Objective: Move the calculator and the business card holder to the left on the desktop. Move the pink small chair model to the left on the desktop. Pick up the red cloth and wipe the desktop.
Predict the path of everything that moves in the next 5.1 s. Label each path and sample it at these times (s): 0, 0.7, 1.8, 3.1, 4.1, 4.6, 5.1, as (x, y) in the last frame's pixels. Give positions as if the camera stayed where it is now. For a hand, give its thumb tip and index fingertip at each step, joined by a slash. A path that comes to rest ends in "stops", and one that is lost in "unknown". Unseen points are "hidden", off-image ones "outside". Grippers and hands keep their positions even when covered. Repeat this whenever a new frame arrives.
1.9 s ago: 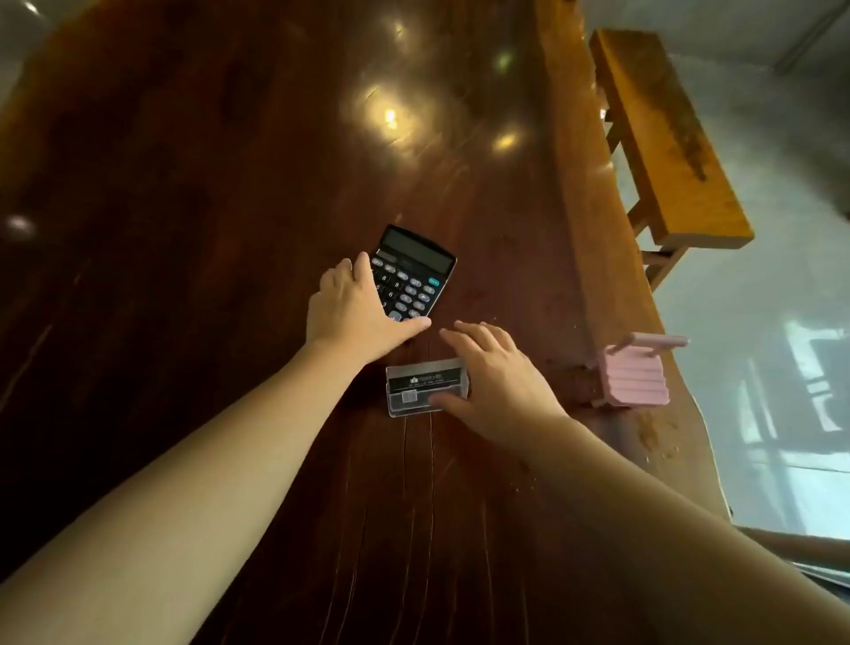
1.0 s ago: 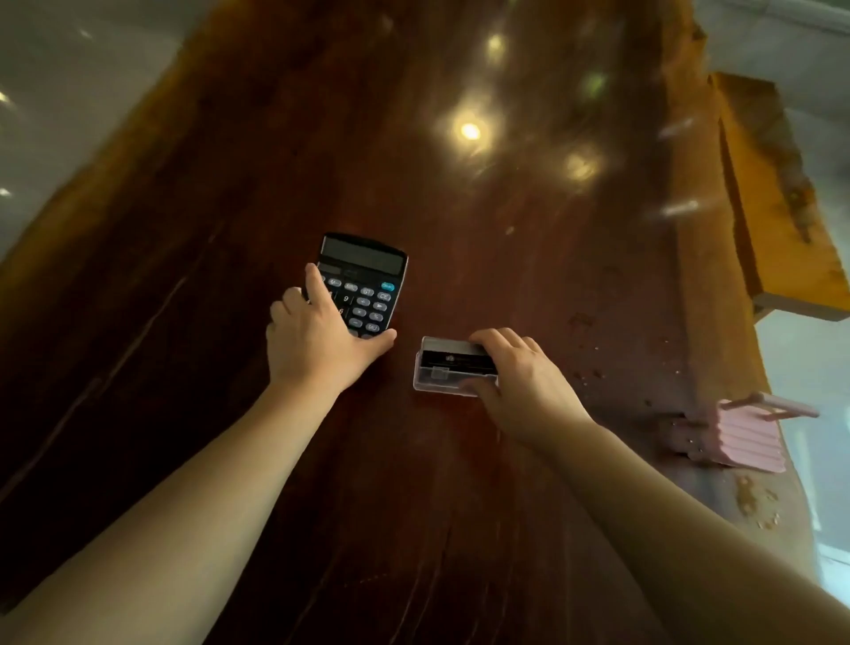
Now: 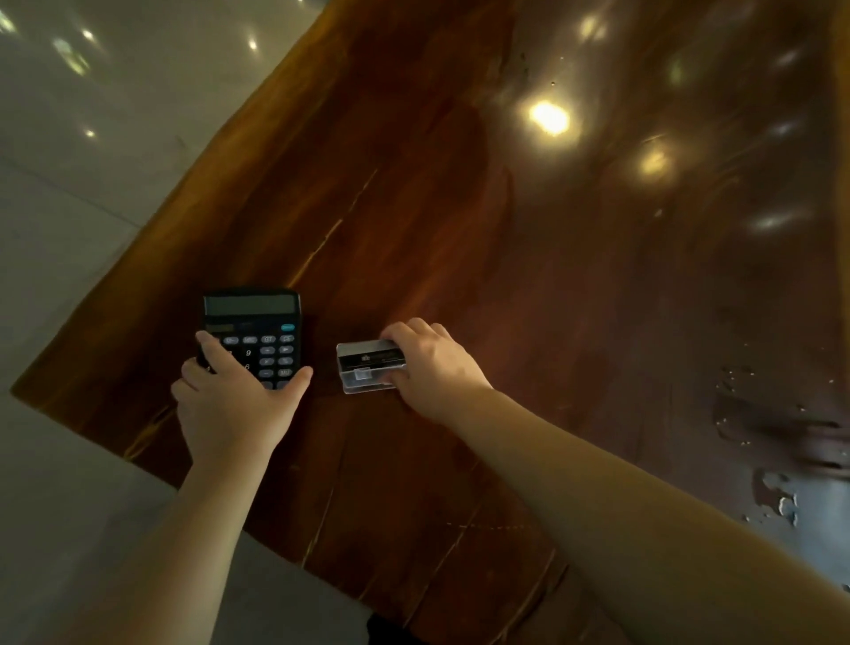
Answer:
small pink chair model: outside outside outside (478, 356) hidden hidden hidden
left hand: (306, 374)/(200, 337) (511, 348)/(447, 286) (733, 475)/(671, 386) (456, 475)/(395, 407) outside outside outside
right hand: (383, 371)/(382, 337) (573, 370)/(583, 329) outside (445, 391)/(491, 331) outside outside outside

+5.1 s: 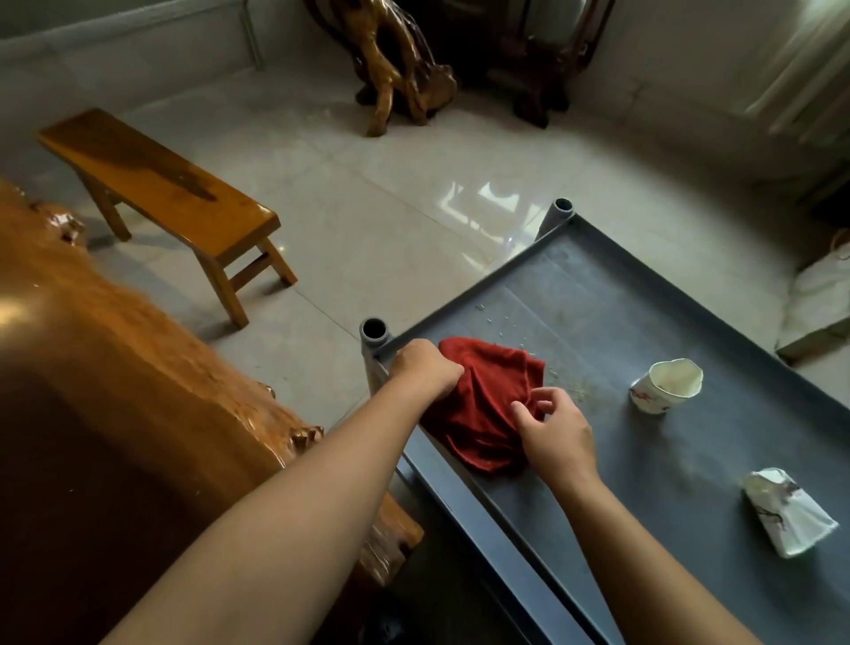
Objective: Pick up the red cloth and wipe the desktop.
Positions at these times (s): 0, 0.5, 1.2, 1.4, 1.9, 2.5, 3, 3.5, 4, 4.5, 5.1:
red cloth: (483, 402) (456, 391) outside outside outside outside outside (32, 433) outside outside (129, 514)
left hand: (457, 369)/(438, 374) (443, 369)/(464, 356) outside outside outside outside outside outside outside outside unknown
right hand: (515, 401)/(528, 395) (496, 375)/(528, 340) (18, 575)/(8, 549) outside outside outside outside (14, 441)/(38, 394) outside/(5, 494) outside (154, 508)/(167, 458)

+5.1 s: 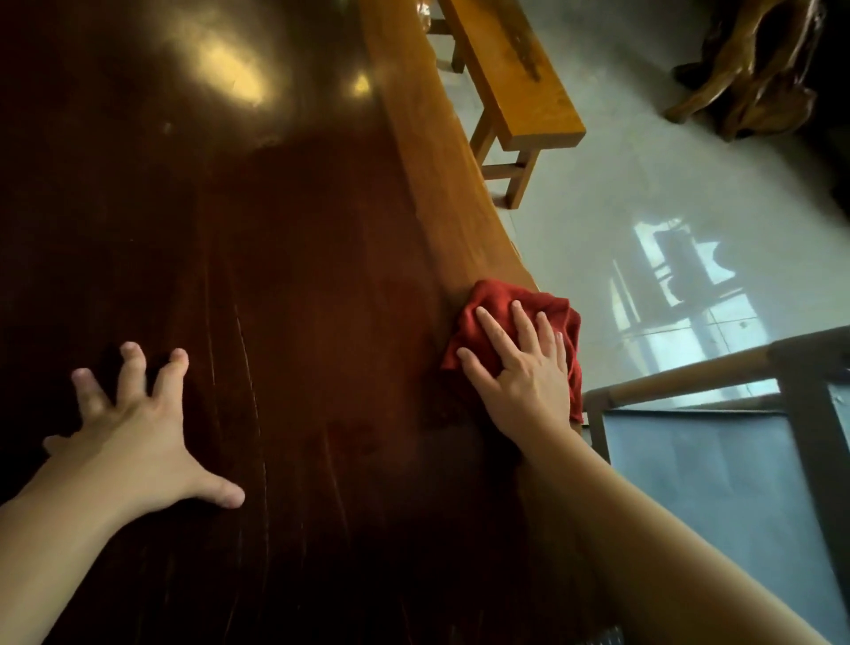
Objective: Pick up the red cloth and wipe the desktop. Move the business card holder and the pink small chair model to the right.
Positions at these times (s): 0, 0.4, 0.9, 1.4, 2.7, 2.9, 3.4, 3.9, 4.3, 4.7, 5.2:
clear business card holder: outside outside outside outside outside outside outside outside (245, 259) (361, 254) (374, 267)
small pink chair model: outside outside outside outside outside outside outside (151, 289) (377, 239) (457, 246) (462, 248)
red cloth: (518, 348) (497, 387) (260, 466) (272, 508) (426, 550) stops
right hand: (463, 346)/(483, 304) (429, 384)/(455, 338) (167, 537)/(183, 450) (209, 596)/(198, 524) outside outside outside (83, 341)/(143, 306) (338, 266)/(381, 240) (422, 255)/(470, 230) (424, 255)/(473, 239)

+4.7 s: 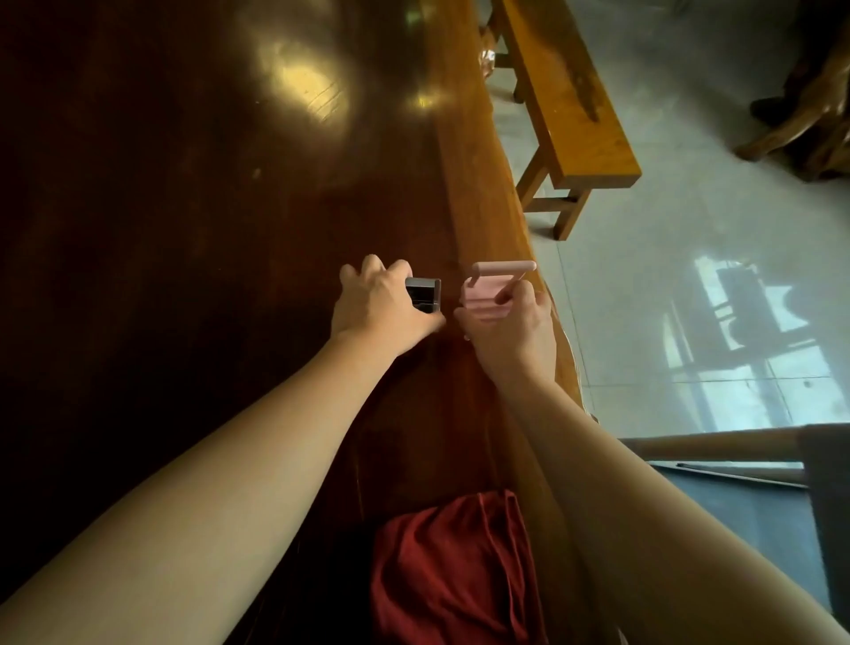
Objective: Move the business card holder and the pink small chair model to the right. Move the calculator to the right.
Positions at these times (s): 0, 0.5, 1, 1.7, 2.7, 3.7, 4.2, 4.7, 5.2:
black calculator: outside outside outside outside outside (272, 295) (312, 292) (310, 301) (310, 301)
red cloth: (454, 572) (454, 572) (454, 572) (454, 572) (454, 572) (454, 572) (454, 572) (454, 572) (456, 626)
left hand: (448, 306)/(406, 282) (452, 323)/(412, 277) (260, 357)/(190, 305) outside outside (315, 327)/(221, 268) (360, 323)/(275, 275) (370, 399)/(335, 357) (437, 572)/(413, 497)
right hand: (459, 303)/(505, 282) (461, 304)/(507, 291) (332, 380)/(349, 345) outside (18, 532)/(35, 479) (365, 432)/(381, 396) (417, 429)/(430, 395) (449, 465)/(458, 423) (468, 569)/(482, 491)

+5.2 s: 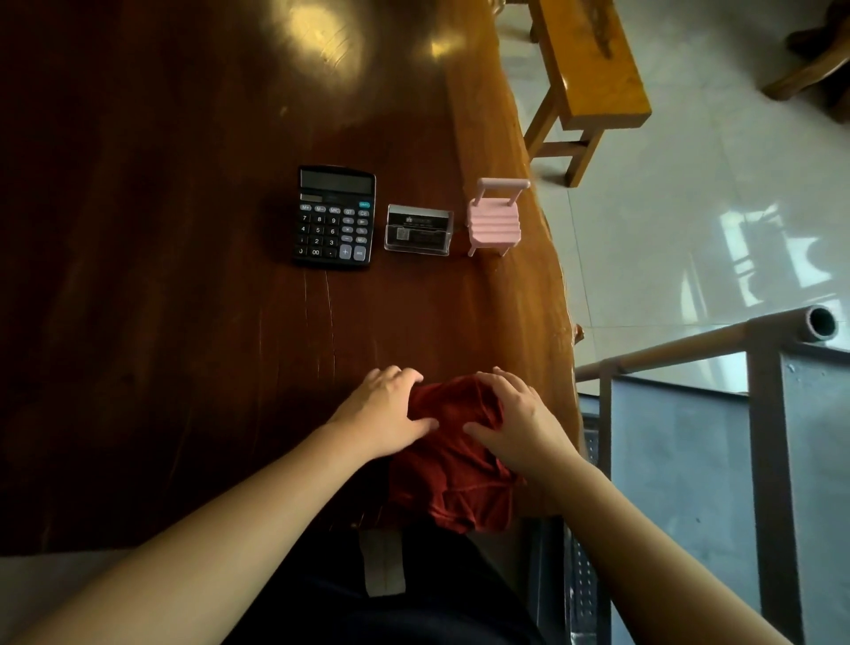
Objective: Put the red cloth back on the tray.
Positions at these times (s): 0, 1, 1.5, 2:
red cloth: (452, 452) (470, 444) (626, 598) outside
left hand: (439, 420)/(421, 374) (435, 437)/(442, 416) (531, 558)/(579, 569) outside
right hand: (463, 423)/(477, 371) (502, 447)/(503, 427) (601, 563)/(643, 431) outside

